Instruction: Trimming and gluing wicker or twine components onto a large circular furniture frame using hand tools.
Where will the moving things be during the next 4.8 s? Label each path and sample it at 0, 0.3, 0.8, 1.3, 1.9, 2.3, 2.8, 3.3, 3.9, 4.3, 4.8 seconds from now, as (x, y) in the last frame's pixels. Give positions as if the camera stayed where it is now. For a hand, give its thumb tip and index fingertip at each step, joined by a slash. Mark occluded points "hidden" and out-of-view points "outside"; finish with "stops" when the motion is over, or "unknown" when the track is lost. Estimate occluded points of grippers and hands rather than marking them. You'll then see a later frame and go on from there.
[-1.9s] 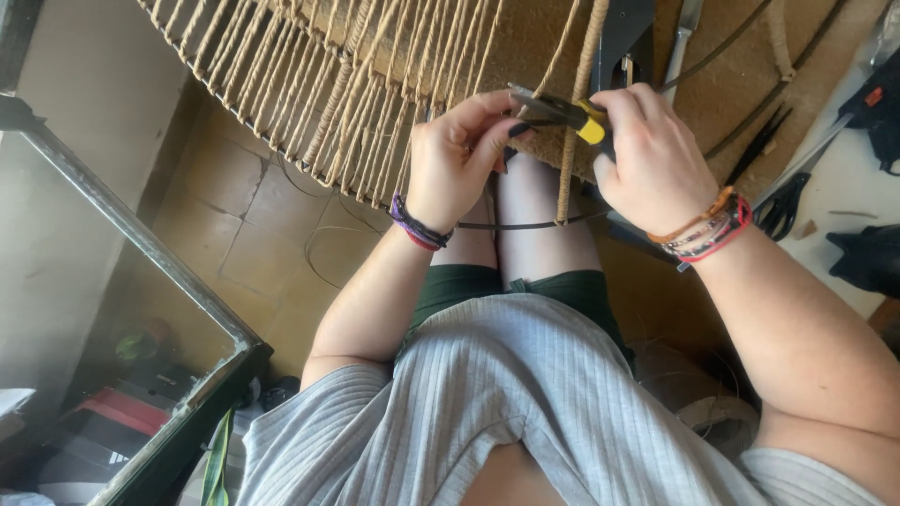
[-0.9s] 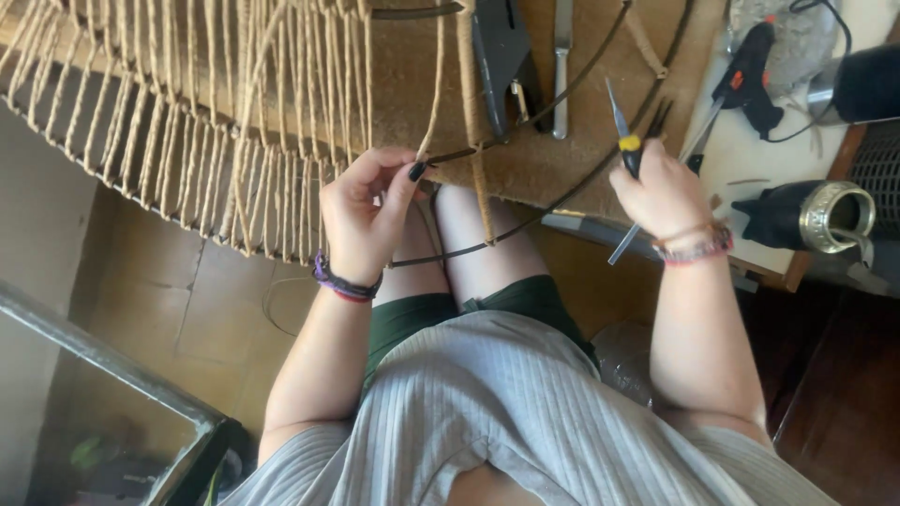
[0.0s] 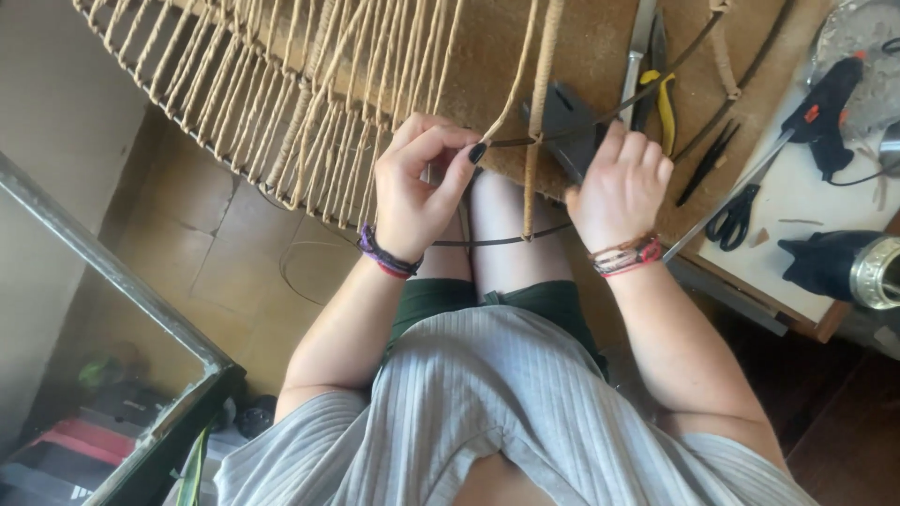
yellow and black needle-nose pliers: (657, 87) (657, 87) (657, 87) (657, 87) (657, 87) (657, 87) (657, 87) (657, 87) (669, 97) (618, 216) (561, 195)
dark grey plier stapler: (574, 129) (636, 229) (557, 169) (527, 168) (533, 170) (530, 169) (606, 202) (567, 84) stops
strand of tan twine: (516, 84) (498, 85) (489, 84) (497, 74) (492, 77) (496, 74) (496, 84) (509, 82) (523, 81) stops
left hand: (475, 147)/(479, 148) (459, 147)/(463, 153) (451, 142)/(460, 148) (448, 140)/(456, 142) (448, 140)/(458, 139) (449, 141)/(459, 140) (458, 146)/(465, 127) (477, 142)/(483, 116) (487, 141)/(495, 135) stops
right hand: (572, 181)/(617, 126) (656, 276)/(633, 230) (560, 201)/(572, 161) (537, 192)/(538, 154) (536, 191)/(546, 153) (534, 197)/(545, 150) (595, 234)/(602, 218) (548, 133)/(609, 86) (648, 137)/(699, 96) (627, 243)/(613, 207) (581, 219)/(566, 183)

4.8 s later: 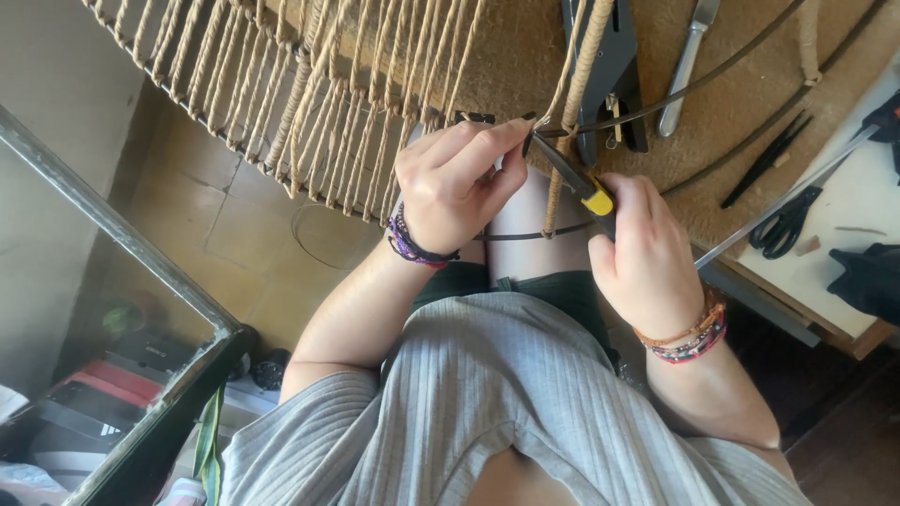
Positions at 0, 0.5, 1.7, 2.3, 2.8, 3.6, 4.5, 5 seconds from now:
yellow and black needle-nose pliers: (593, 195) (621, 232) (719, 56) stops
black tweezers: (766, 159) (766, 159) (779, 137) (741, 189) (598, 168) (605, 152) (593, 132) (594, 124)
strand of tan twine: (565, 70) (560, 67) (567, 39) (568, 44) (568, 43) (574, 44) (560, 46) (560, 38)
left hand: (510, 135)/(526, 138) (511, 131)/(520, 124) (535, 122)/(537, 103) (517, 117)/(533, 96) (520, 116)/(531, 92) (537, 106)/(546, 96) (522, 112)/(535, 100) (524, 109)/(534, 97)
right hand: (613, 224)/(600, 183) (631, 262)/(596, 213) (743, 168)/(791, 139) (736, 212)/(739, 189) (613, 178)/(616, 154) (634, 160)/(626, 145) (630, 150)/(623, 133) (637, 137)/(621, 126)

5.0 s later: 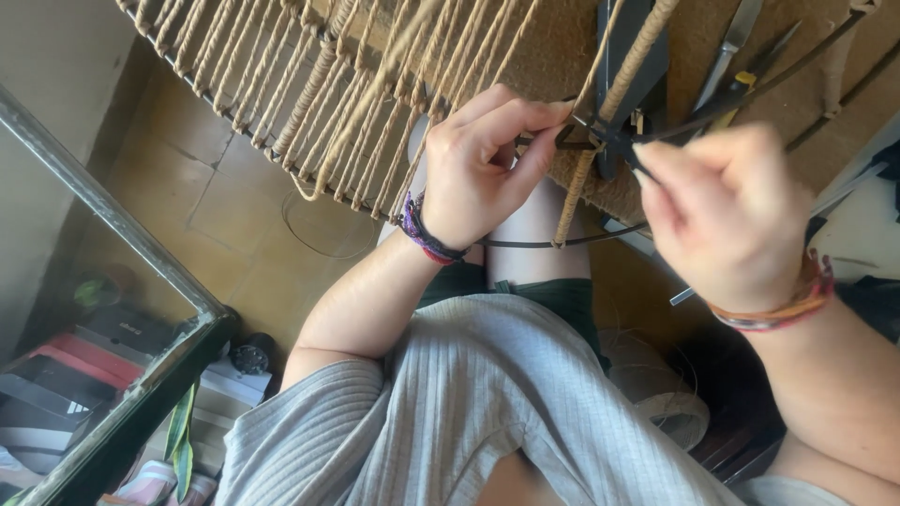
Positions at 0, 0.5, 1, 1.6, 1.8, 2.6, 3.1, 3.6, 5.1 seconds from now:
black tweezers: (619, 145) (616, 137) (613, 142) (629, 148) (625, 152) (628, 154) (618, 146) (623, 145) (618, 181)
strand of tan twine: (599, 56) (593, 57) (593, 48) (593, 41) (592, 42) (587, 40) (589, 40) (585, 42) (599, 57)
right hand: (662, 162)/(649, 150) (659, 164)/(636, 153) (645, 162)/(640, 149) (643, 154)/(641, 135) (644, 162)/(637, 140) (634, 159)/(631, 140) (629, 163)/(623, 144) (631, 152)/(630, 132) (631, 183)/(622, 165)

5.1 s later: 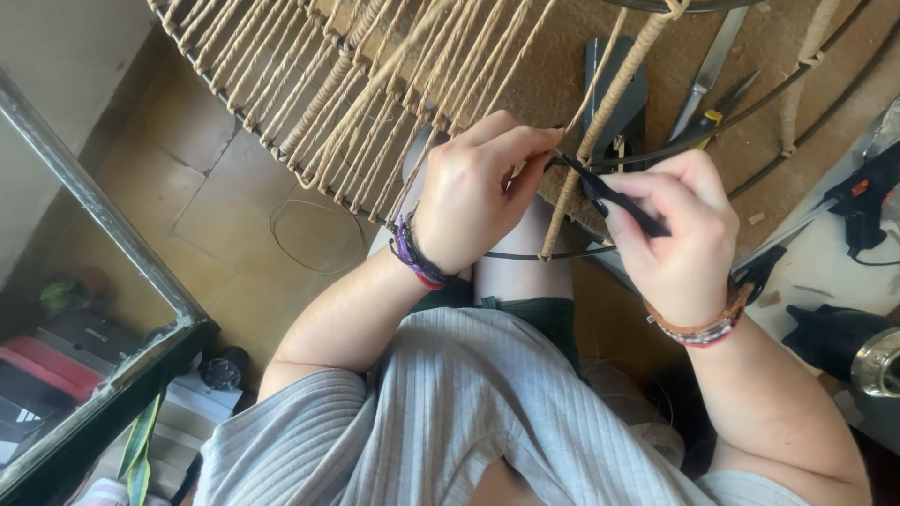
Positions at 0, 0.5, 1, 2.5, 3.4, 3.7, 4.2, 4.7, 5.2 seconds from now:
black tweezers: (607, 194) (606, 191) (597, 182) (589, 194) (596, 197) (603, 192) (600, 176) (601, 182) (596, 172)
right hand: (619, 196)/(612, 179) (615, 194)/(605, 175) (618, 186)/(614, 178) (604, 203)/(604, 192) (611, 205)/(608, 195) (617, 194)/(613, 188) (618, 189)/(612, 176) (614, 183)/(611, 176) (604, 185)/(601, 179)

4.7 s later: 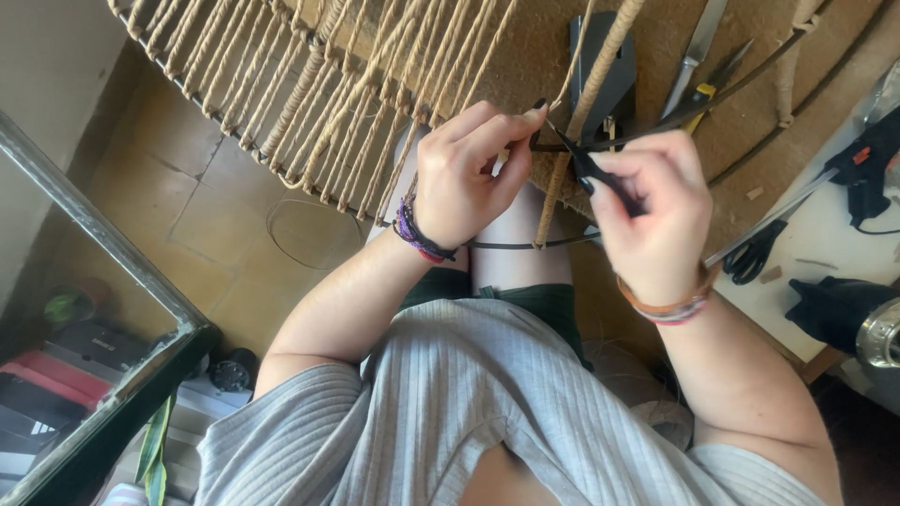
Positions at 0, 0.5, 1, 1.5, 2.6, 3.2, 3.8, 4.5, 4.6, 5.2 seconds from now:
black tweezers: (591, 167) (585, 157) (580, 155) (590, 165) (585, 161) (585, 165) (577, 147) (572, 156) (576, 148) (583, 156)
strand of tan twine: (574, 62) (574, 60) (572, 57) (574, 61) (575, 55) (578, 51) (575, 38) stops
right hand: (605, 167)/(601, 160) (594, 170)/(591, 164) (592, 170)/(587, 163) (600, 163)/(594, 149) (598, 161)/(591, 153) (592, 162)/(587, 152) (590, 166)/(582, 155) (584, 170)/(578, 163) (596, 167)/(588, 153) (594, 160)/(587, 148)

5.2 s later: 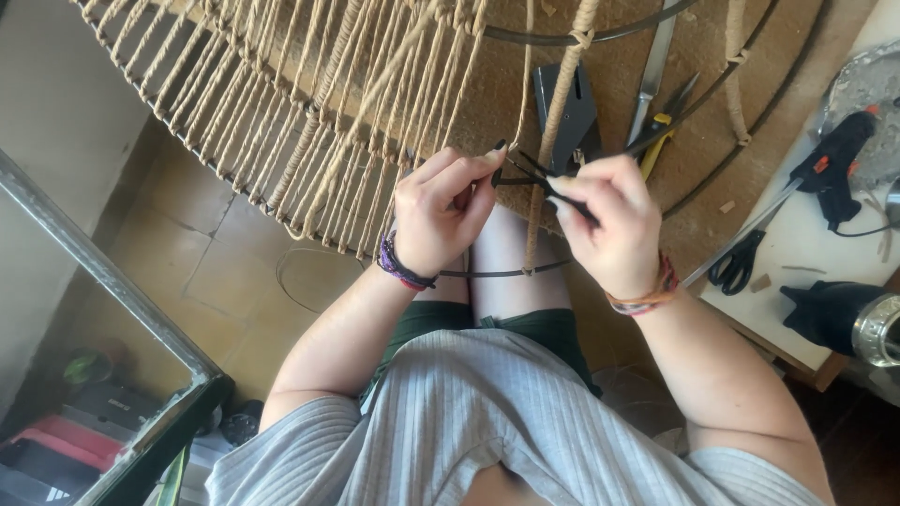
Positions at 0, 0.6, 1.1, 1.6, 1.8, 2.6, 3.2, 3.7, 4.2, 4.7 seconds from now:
black tweezers: (551, 187) (544, 189) (543, 189) (544, 189) (543, 182) (542, 187) (548, 198) (538, 203) (531, 205) (528, 205)
strand of tan twine: (525, 96) (526, 97) (525, 95) (526, 97) (527, 96) (524, 98) (532, 112) (535, 112) (532, 105) (531, 104)
left hand: (485, 170)/(503, 156) (486, 171)/(504, 158) (486, 171)/(503, 157) (486, 172)/(504, 159) (486, 169)/(503, 159) (485, 171)/(501, 155) (499, 170)/(502, 164) (497, 173)/(496, 175) stops
right hand: (561, 189)/(553, 180) (557, 204)/(552, 200) (559, 210)/(553, 202) (559, 207)/(553, 199) (560, 201)/(552, 187) (555, 208)/(548, 198) (558, 211)/(555, 200) (543, 218)/(541, 205) (537, 220)/(532, 207) (533, 221)/(530, 209)

